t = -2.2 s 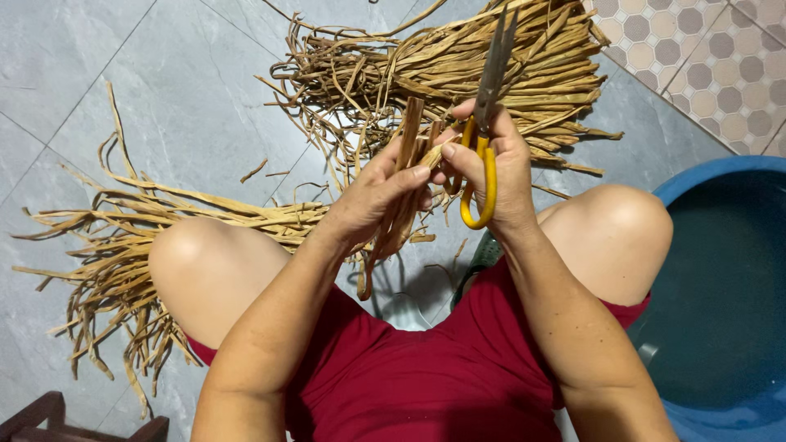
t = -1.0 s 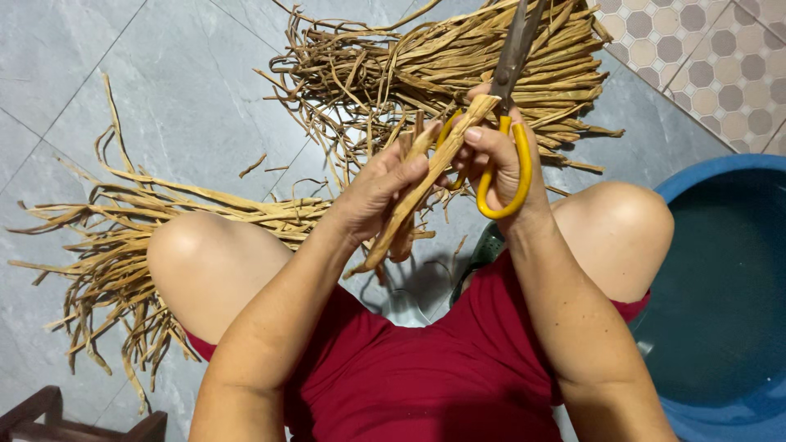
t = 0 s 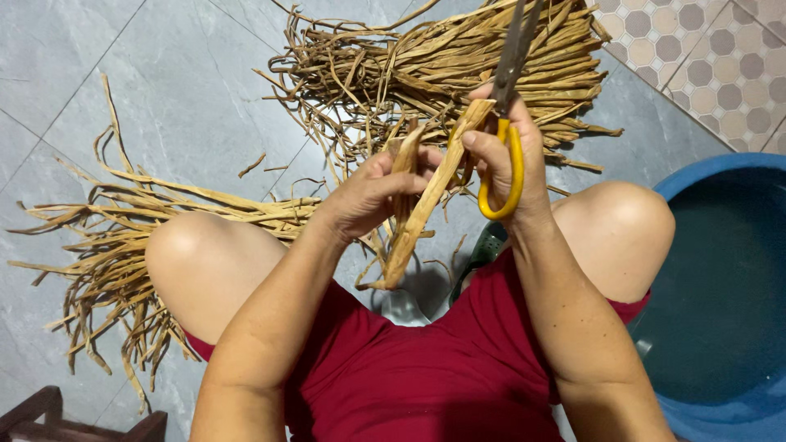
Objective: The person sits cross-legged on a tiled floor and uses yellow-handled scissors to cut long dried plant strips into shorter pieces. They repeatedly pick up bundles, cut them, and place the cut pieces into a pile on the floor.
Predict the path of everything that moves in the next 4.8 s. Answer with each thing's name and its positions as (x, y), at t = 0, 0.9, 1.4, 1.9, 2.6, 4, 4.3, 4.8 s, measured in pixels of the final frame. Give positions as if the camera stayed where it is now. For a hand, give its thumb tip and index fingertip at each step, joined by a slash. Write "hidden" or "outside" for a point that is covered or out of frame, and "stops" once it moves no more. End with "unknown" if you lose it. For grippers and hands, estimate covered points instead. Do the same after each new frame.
yellow-handled scissors: (502, 108) (436, 139) (463, 130) (459, 153) (429, 167) (449, 152) (450, 152) (455, 150)
handful of dried plant strips: (415, 196) (393, 185) (401, 182) (394, 172) (390, 171) (397, 177) stops
left hand: (426, 180)/(440, 163) (405, 141)/(399, 129) (414, 151)/(415, 152) (396, 140)/(398, 130) (405, 143)/(396, 129) (402, 145)/(406, 135) (411, 149)/(413, 139) (406, 146)/(409, 137)
right hand: (465, 136)/(476, 97) (414, 169)/(425, 118) (435, 154)/(457, 106) (420, 176)/(448, 118) (396, 195)/(428, 134) (415, 170)/(432, 132) (419, 171)/(434, 133) (424, 166)/(441, 126)

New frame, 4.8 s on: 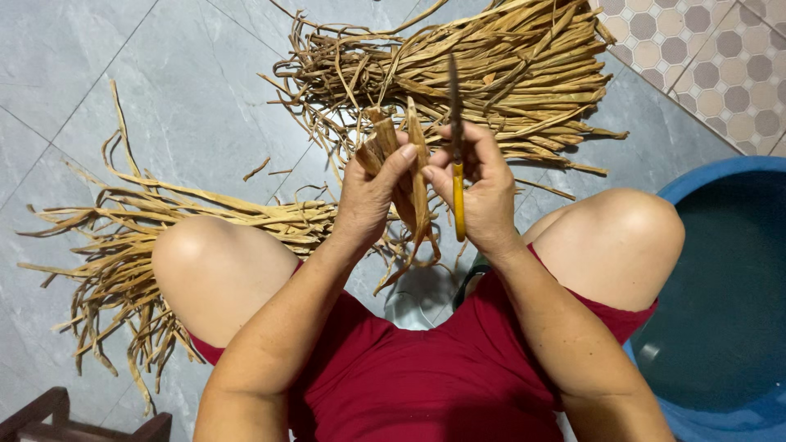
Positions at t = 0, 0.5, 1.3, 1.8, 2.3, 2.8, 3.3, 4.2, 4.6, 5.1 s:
yellow-handled scissors: (457, 155) (455, 147) (480, 135) (433, 176) (434, 173) (435, 159) (513, 144) (473, 235) (448, 261) (464, 273)
handful of dried plant strips: (405, 182) (426, 185) (414, 192) (396, 172) (395, 173) (389, 155) (497, 117) (365, 172) (363, 195) (417, 257)
left hand: (408, 151)/(411, 142) (438, 182)/(427, 122) (427, 169)/(426, 165) (398, 149)/(400, 137) (399, 148)/(402, 149) (389, 128)/(403, 124) (407, 129)/(407, 133) (244, 46)/(267, 37) (260, 35)/(288, 23) (157, 1)/outside
right hand: (426, 171)/(443, 131) (424, 162)/(446, 120) (440, 156)/(463, 112) (401, 203)/(428, 143) (405, 191)/(419, 155) (401, 195)/(427, 135) (470, 121)/(501, 94) (449, 226)/(448, 223) (427, 272)/(427, 248) (460, 290)/(465, 274)

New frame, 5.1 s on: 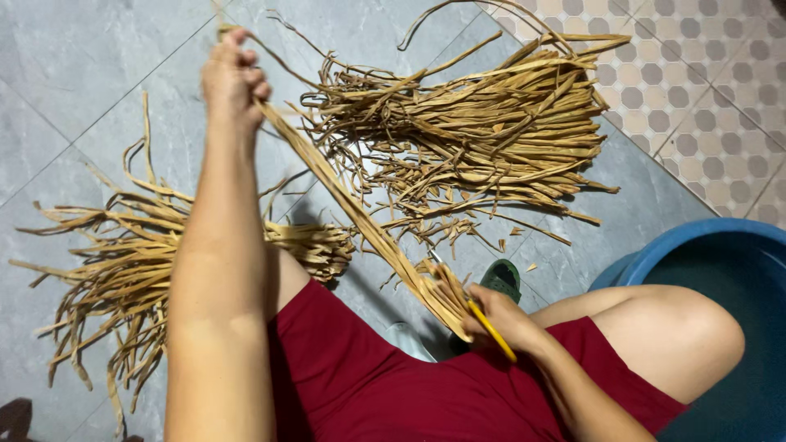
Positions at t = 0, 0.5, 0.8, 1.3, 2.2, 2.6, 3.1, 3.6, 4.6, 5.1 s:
yellow-handled scissors: (469, 304) (650, 258) (600, 239) (493, 303) (477, 213) (477, 212) (466, 212) (483, 204) (492, 199) (492, 205)
handful of dried plant strips: (424, 285) (613, 231) (585, 213) (414, 214) (406, 160) (409, 157) (402, 160) (402, 163) (416, 169) (416, 173)
few long dried plant strips: (289, 135) (365, 102) stops
left hand: (220, 29)/(241, 27) (323, 85)/(324, 90) (485, 217)/(513, 215) (341, 62)/(367, 59) (427, 170)/(432, 162) (427, 164)/(430, 160) (417, 152)/(431, 167) (406, 166)/(419, 178) (415, 179)/(407, 201) (413, 180)/(420, 195)
right hand: (464, 320)/(469, 306) (644, 230)/(645, 235) (592, 211)/(616, 200) (482, 286)/(479, 292) (452, 243)/(480, 185) (454, 236)/(469, 199) (442, 233)/(451, 201) (462, 211)/(471, 191) (461, 212)/(475, 188) (466, 213)/(476, 195)

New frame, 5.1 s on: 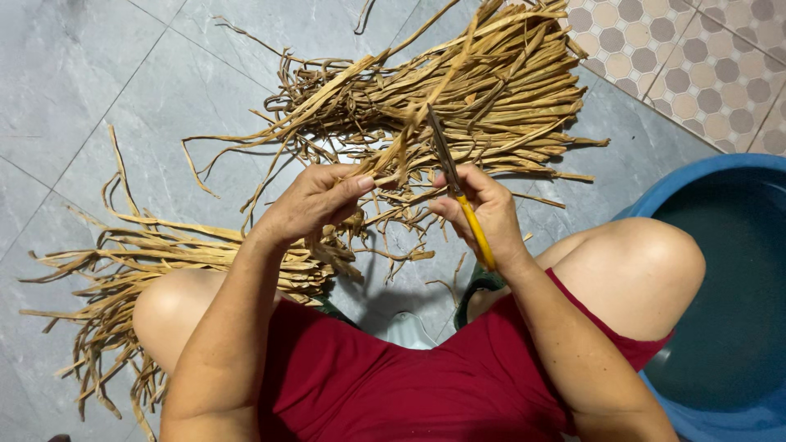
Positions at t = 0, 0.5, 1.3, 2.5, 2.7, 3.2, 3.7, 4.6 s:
yellow-handled scissors: (457, 192) (473, 181) (401, 198) (516, 130) (511, 132) (563, 155) (594, 138) (564, 134)
handful of dried plant strips: (371, 172) (376, 184) (352, 146) (77, 277) (180, 277) hidden hidden hidden
few long dried plant strips: (322, 96) (322, 96) (322, 96) (322, 96) (322, 96) (322, 96) (322, 96) (196, 101)
left hand: (368, 181)/(380, 194) (368, 195)/(365, 216) (354, 124)/(378, 119) (69, 255)/(91, 258) (204, 260)/(208, 261) (255, 241)/(210, 253) (291, 170)/(263, 159) (219, 57)/(221, 74)
right hand: (431, 204)/(440, 183) (445, 196)/(454, 172) (375, 230)/(384, 189) (521, 105)/(510, 93) (518, 105)/(507, 95) (582, 123)/(562, 124) (592, 145)/(585, 132) (543, 140)/(552, 123)

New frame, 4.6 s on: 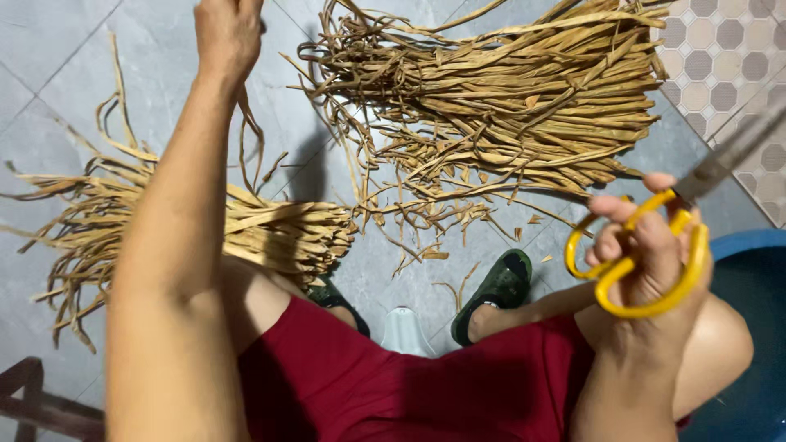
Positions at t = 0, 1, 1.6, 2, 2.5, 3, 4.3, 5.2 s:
yellow-handled scissors: (669, 215) (577, 181) (525, 185) (515, 181) (479, 209) (434, 240) (474, 242) (515, 249)
few long dried plant strips: (242, 74) (515, 225) (473, 219) (472, 212) (410, 166) (377, 182) (403, 186) (400, 212)
left hand: outside/(259, 11) (479, 268)/(478, 222) (438, 170)/(459, 159) (465, 183)/(482, 167) (394, 117)/(429, 107) (346, 94)/(376, 75) (400, 154)/(422, 165) (416, 174)/(427, 187)
right hand: (644, 216)/(655, 193) (546, 179)/(549, 170) (493, 195)/(507, 171) (483, 182)/(499, 157) (454, 223)/(461, 195) (417, 263)/(418, 235) (447, 265)/(488, 218) (474, 265)/(506, 229)

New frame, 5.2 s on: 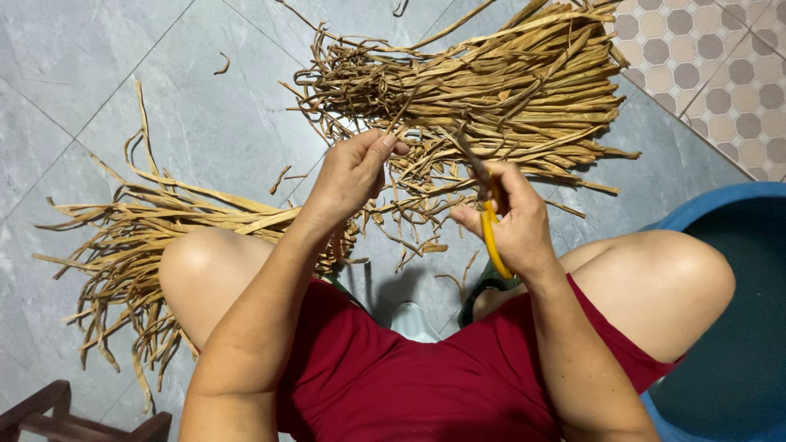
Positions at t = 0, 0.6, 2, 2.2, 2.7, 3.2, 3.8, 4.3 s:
yellow-handled scissors: (486, 196) (463, 205) (456, 194) (483, 178) (441, 179) (582, 124) (574, 125) (584, 154)
few long dried plant strips: (375, 160) (403, 150) (405, 161) (403, 140) (399, 111) (491, 152) (192, 151) (235, 239)
left hand: (390, 137)/(404, 154) (413, 160)/(406, 155) (416, 165)/(419, 157) (407, 146)/(419, 148) (402, 120)/(415, 98) (444, 214)/(450, 206) (189, 145)/(210, 141) (242, 233)/(235, 247)
right hand: (452, 215)/(477, 180) (435, 224)/(459, 190) (427, 208)/(446, 196) (446, 190)/(463, 174) (413, 193)/(422, 174) (546, 107)/(567, 100) (553, 117)/(559, 108) (592, 120)/(586, 122)

